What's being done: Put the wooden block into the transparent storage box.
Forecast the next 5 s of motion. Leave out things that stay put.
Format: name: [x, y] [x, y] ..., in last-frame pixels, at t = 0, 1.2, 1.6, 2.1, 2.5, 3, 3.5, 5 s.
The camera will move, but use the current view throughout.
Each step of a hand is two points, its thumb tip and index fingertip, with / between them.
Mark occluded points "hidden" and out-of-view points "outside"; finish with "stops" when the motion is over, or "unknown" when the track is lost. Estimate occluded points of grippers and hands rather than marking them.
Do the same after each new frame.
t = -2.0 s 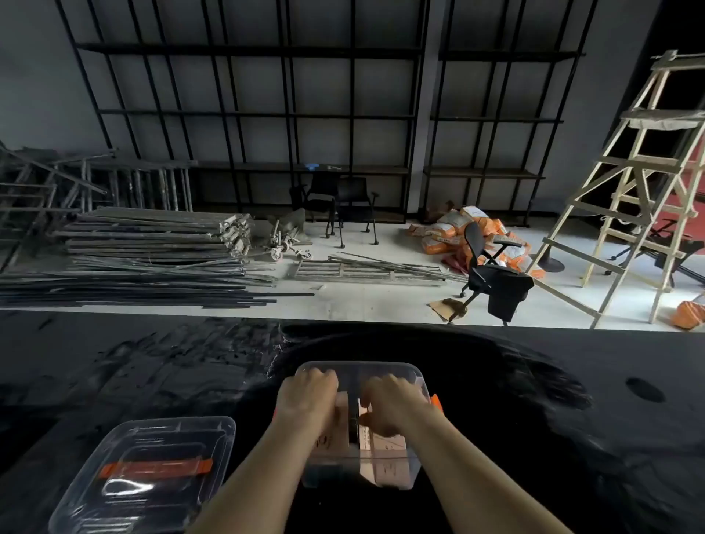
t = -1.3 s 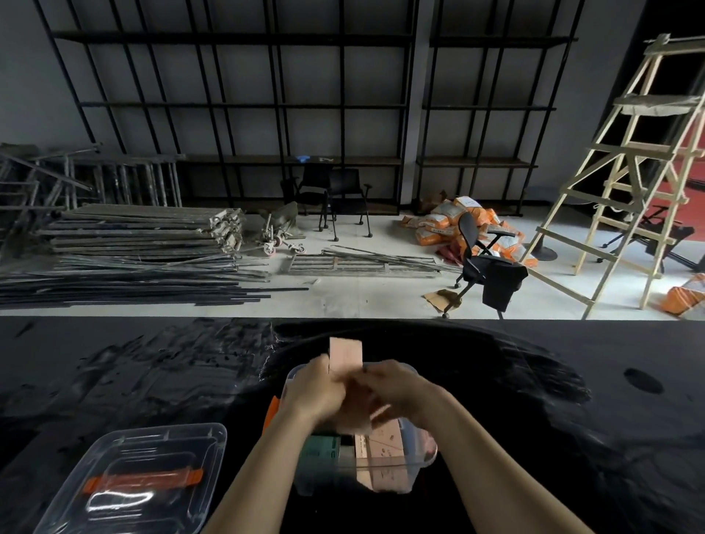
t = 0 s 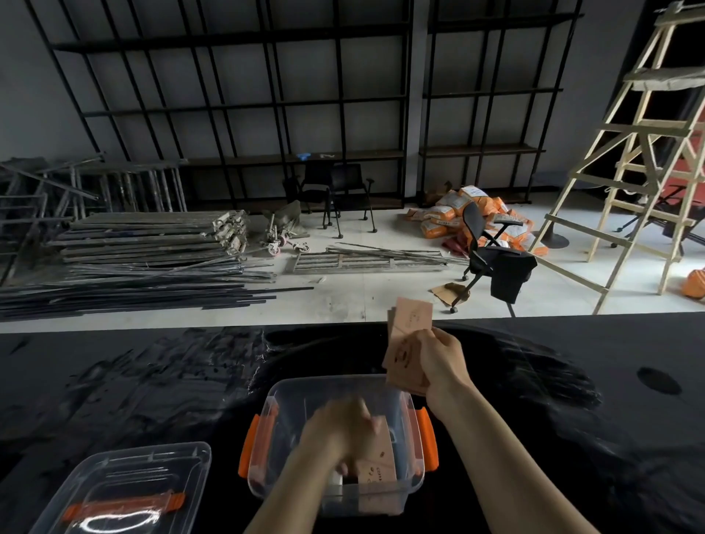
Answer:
stack of flat wooden blocks: [409, 346] [382, 344] [378, 326] [346, 300] [337, 296] [339, 305] [341, 311] [366, 430]
left hand: [377, 416]/[366, 441] [368, 331]/[363, 335] [354, 319]/[372, 325] [349, 320]/[345, 310] [342, 299]/[326, 277] [327, 271]/[346, 287] [315, 282]/[327, 318] [369, 418]/[376, 422]
right hand: [420, 337]/[403, 335] [385, 343]/[375, 348] [383, 332]/[369, 336] [369, 322]/[371, 321] [368, 291]/[363, 301] [382, 292]/[380, 315] [384, 294]/[374, 312] [388, 358]/[399, 354]

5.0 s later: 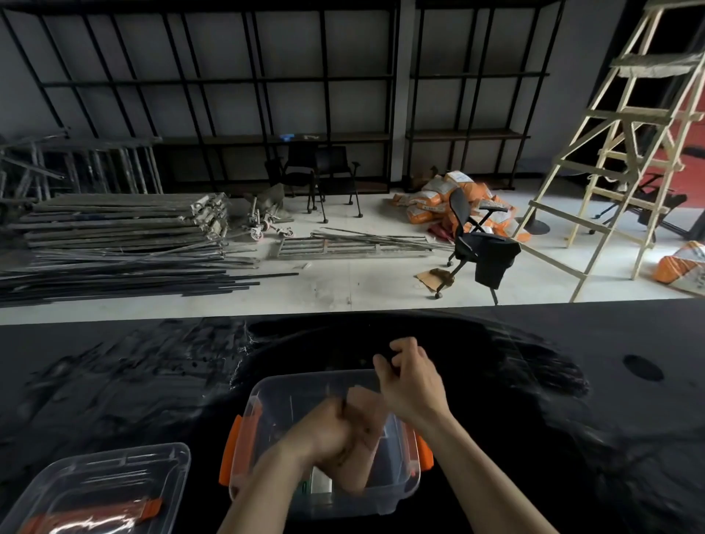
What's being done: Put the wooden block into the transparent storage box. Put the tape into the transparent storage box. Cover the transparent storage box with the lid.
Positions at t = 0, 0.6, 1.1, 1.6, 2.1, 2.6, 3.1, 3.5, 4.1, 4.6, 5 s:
transparent storage box with orange latches: [325, 443] [321, 436] [321, 438] [322, 437] [295, 438] [315, 435] [327, 438] stops
transparent lid with orange handle: [97, 509] [97, 509] [97, 509] [97, 509] [97, 509] [97, 509] [97, 509] [97, 509] [97, 509] outside [74, 399]
stack of flat wooden blocks: [359, 438] [368, 451] [377, 450] [372, 452] [344, 467] stops
green bottle with white cap: [311, 481] [311, 481] [311, 481] [311, 481] [311, 481] [276, 475] [293, 466] stops
small metal cup: [313, 436] [313, 436] [313, 436] [313, 436] [271, 437] [267, 420] [295, 410] stops
left hand: [359, 415]/[366, 419] [368, 446]/[358, 439] [362, 450]/[348, 439] [378, 458]/[376, 448] [286, 434]/[298, 423] [262, 428]/[275, 410] [256, 406]/[249, 372] [253, 406]/[246, 372] [157, 400]/[162, 383] [16, 520]/[2, 529] [4, 412]/[34, 383]
right hand: [379, 352]/[390, 347] [374, 358]/[376, 376] [375, 359]/[377, 377] [374, 357]/[376, 374] [334, 349]/[343, 351] [300, 445]/[318, 452] [289, 443]/[308, 448] [289, 396]/[301, 425] [190, 386]/[196, 392] [150, 501]/[155, 514] [205, 360]/[206, 360]

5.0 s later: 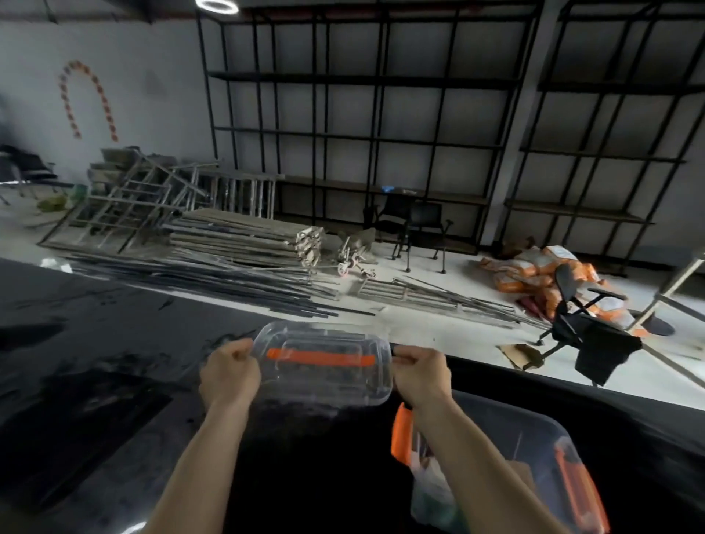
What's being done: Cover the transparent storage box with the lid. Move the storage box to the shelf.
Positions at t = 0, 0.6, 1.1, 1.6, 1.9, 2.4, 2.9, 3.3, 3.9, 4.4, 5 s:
transparent storage box with orange latches: [496, 468] [496, 468] [496, 468] [496, 468] [496, 468] [490, 478] [496, 480] [499, 475] outside hidden hidden
transparent lid with orange handle: [322, 361] [493, 367] [511, 337] [493, 419] [493, 442] [490, 440] [493, 439] [498, 439] outside hidden hidden
stack of flat wooden blocks: [522, 479] [522, 479] [522, 479] [522, 479] [522, 479] [522, 479] [522, 479] [544, 506] outside hidden hidden
green bottle with white cap: [437, 492] [437, 492] [437, 492] [437, 492] [437, 492] [437, 492] [437, 492] [448, 480] outside hidden hidden
small metal cup: [438, 438] [438, 438] [438, 438] [438, 438] hidden hidden hidden [449, 430] outside hidden hidden
left hand: [240, 359]/[255, 344] [427, 338]/[431, 349] [429, 313]/[441, 303] [435, 382]/[421, 360] [440, 412]/[424, 384] [437, 412]/[402, 399] [442, 401]/[422, 388] [450, 411]/[432, 396] outside unknown
right hand: [386, 363]/[385, 363] [576, 395]/[574, 377] [628, 353]/[603, 354] [561, 399]/[570, 418] [569, 433]/[580, 461] [563, 437]/[581, 464] [575, 441]/[591, 435] [578, 430]/[575, 439] outside unknown

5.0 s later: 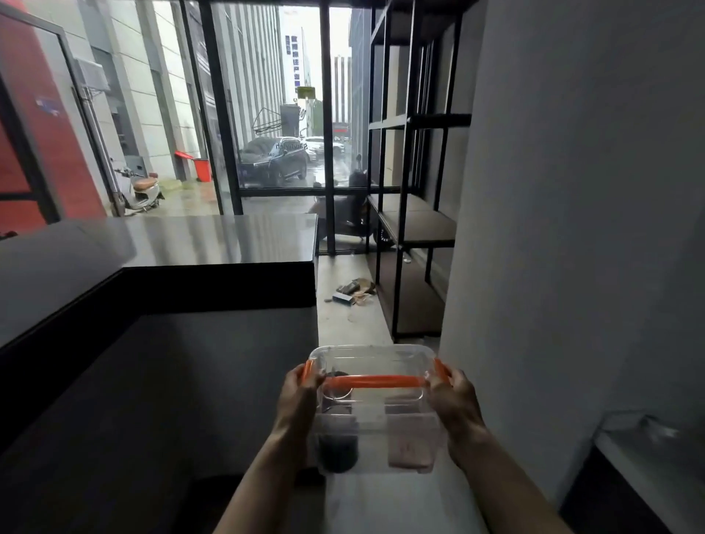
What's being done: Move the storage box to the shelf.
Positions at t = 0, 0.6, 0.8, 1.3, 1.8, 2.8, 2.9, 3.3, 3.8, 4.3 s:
transparent storage box with orange latches: [376, 418] [374, 298] [380, 283] [390, 235] [368, 219] [356, 191] [359, 190] [388, 194] [404, 206] [404, 218]
transparent lid with orange handle: [374, 382] [373, 277] [379, 265] [390, 222] [367, 209] [356, 185] [360, 184] [390, 187] [406, 198] [406, 211]
stack of flat wooden blocks: [410, 443] [397, 318] [400, 303] [404, 248] [379, 230] [363, 200] [367, 199] [377, 207] [391, 216] [405, 226]
green bottle with white cap: [337, 443] [352, 311] [360, 294] [377, 243] [359, 225] [348, 195] [352, 194] [381, 199] [401, 212] [400, 224]
small metal cup: [336, 390] [350, 275] [359, 262] [377, 218] [358, 206] [348, 181] [353, 180] [376, 188] [405, 198] [406, 210]
left hand: [321, 362]/[324, 367] [341, 260]/[339, 266] [352, 251]/[348, 256] [371, 215]/[364, 219] [352, 205]/[348, 208] [345, 179]/[342, 182] [350, 178]/[347, 181] [382, 183]/[382, 183] [400, 195]/[404, 193] [399, 210]/[405, 207]
right hand: [429, 367]/[437, 364] [407, 267]/[414, 270] [409, 256]/[417, 259] [410, 215]/[414, 217] [381, 201]/[385, 204] [367, 183]/[371, 184] [371, 181]/[375, 182] [397, 185]/[403, 188] [411, 200]/[414, 203] [408, 213]/[413, 216]

